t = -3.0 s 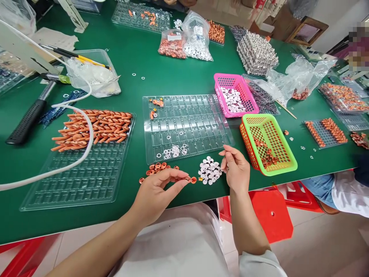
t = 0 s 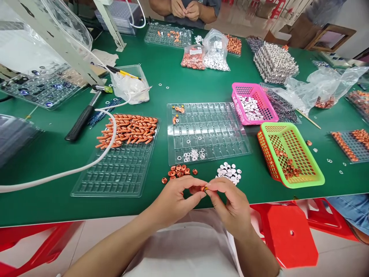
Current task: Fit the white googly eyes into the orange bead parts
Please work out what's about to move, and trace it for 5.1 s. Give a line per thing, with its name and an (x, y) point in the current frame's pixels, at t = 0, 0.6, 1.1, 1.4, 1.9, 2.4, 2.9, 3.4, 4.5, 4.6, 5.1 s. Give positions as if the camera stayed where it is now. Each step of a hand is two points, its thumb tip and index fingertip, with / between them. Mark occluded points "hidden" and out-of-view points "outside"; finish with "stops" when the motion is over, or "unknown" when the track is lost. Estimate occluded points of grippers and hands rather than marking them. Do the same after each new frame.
small orange bead assembly: (205, 189) (208, 184) (208, 181) (207, 181) (205, 183) (206, 181) (208, 181) (209, 183) (208, 182) (208, 184) (206, 185)
left hand: (203, 192)/(212, 189) (201, 186)/(215, 183) (204, 182)/(214, 177) (209, 183)/(213, 175) (207, 184)/(211, 179) (207, 182)/(211, 176) (208, 181)/(212, 178) (209, 182)/(212, 176) (206, 185)/(213, 178) (206, 187)/(214, 181) (207, 185)/(212, 182)
right hand: (211, 193)/(207, 191) (216, 188)/(211, 185) (215, 185)/(212, 183) (213, 186)/(211, 185) (212, 190)/(207, 185) (212, 191)/(207, 186) (213, 190)/(208, 186) (216, 187)/(213, 186) (214, 185)/(209, 186) (213, 185)/(211, 188) (211, 185)/(207, 187)

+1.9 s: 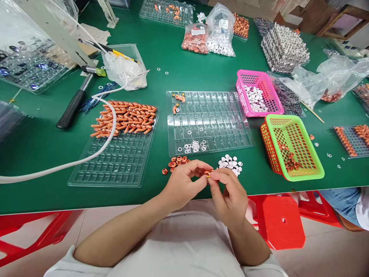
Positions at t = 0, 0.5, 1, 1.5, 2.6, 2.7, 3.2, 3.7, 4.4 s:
left hand: (209, 176)/(213, 171) (209, 174)/(214, 169) (210, 173)/(214, 170) (211, 174)/(214, 168) (208, 177)/(215, 170) (208, 179)/(216, 173) (209, 177)/(214, 174) (203, 176)/(210, 172) (200, 177)/(209, 174)

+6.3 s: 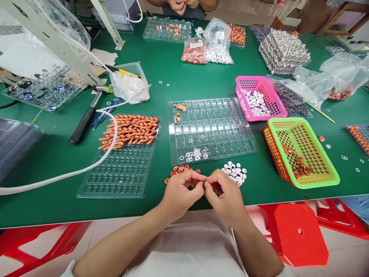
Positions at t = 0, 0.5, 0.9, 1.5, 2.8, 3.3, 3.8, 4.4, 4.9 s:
small orange bead assembly: (204, 182) (207, 185) (209, 184) (212, 183) (212, 185) (210, 185) (210, 185) (208, 185) (206, 187)
right hand: (209, 183)/(209, 188) (208, 199)/(209, 191) (215, 194)/(213, 192) (215, 190)/(215, 186) (213, 193)/(216, 190) (214, 196)/(212, 191) (215, 188)/(213, 191) (213, 187)/(210, 189) (210, 188)/(210, 193)

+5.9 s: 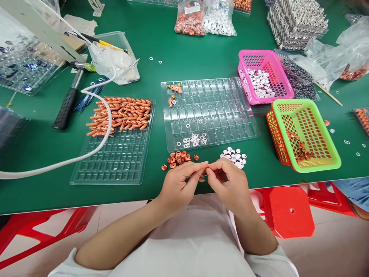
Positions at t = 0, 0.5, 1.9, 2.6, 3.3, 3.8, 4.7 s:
left hand: (202, 173)/(213, 168) (200, 173)/(210, 170) (203, 173)/(209, 169) (201, 172)/(205, 168) (199, 172)/(205, 169) (196, 173)/(204, 170) (205, 166)/(207, 164)
right hand: (209, 170)/(208, 174) (208, 173)/(208, 176) (210, 171)/(210, 176) (208, 170)/(206, 175) (206, 172)/(205, 176) (205, 173)/(206, 178) (203, 180)/(206, 173)

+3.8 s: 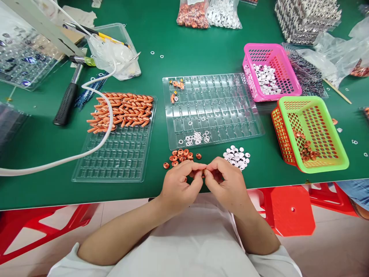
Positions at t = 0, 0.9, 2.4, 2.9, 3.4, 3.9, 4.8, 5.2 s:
small orange bead assembly: (204, 172) (209, 166) (212, 169) (214, 177) (214, 182) (213, 183) stops
left hand: (199, 172)/(207, 169) (209, 165)/(210, 163) (207, 171)/(217, 166) (210, 182)/(227, 175) (209, 182)/(219, 183) (206, 183)/(216, 183) (202, 185)/(214, 183) (201, 185)/(214, 182)
right hand: (208, 172)/(209, 177) (206, 179)/(209, 172) (215, 174)/(212, 170) (217, 177)/(215, 176) (215, 187)/(214, 181) (216, 187)/(214, 179) (214, 184)/(212, 176) (214, 183)/(212, 176)

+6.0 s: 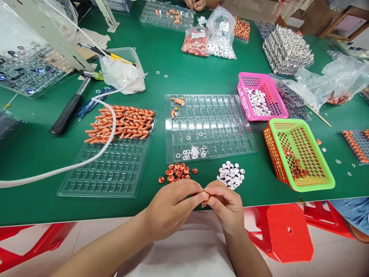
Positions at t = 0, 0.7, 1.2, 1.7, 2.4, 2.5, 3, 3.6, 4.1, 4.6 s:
left hand: (197, 200)/(210, 197) (194, 198)/(209, 198) (193, 197)/(208, 197) (193, 196)/(207, 197) (196, 199)/(209, 197) (195, 199)/(208, 197) (195, 200)/(208, 199) (196, 201)/(208, 200) (199, 198)/(207, 199) (204, 198)/(201, 203)
right hand: (209, 200)/(208, 193) (208, 202)/(209, 193) (208, 202)/(208, 193) (208, 201)/(204, 192) (208, 202)/(203, 193) (208, 202)/(203, 194) (208, 202)/(204, 193) (207, 203)/(205, 195) (209, 202)/(204, 194) (208, 205)/(197, 197)

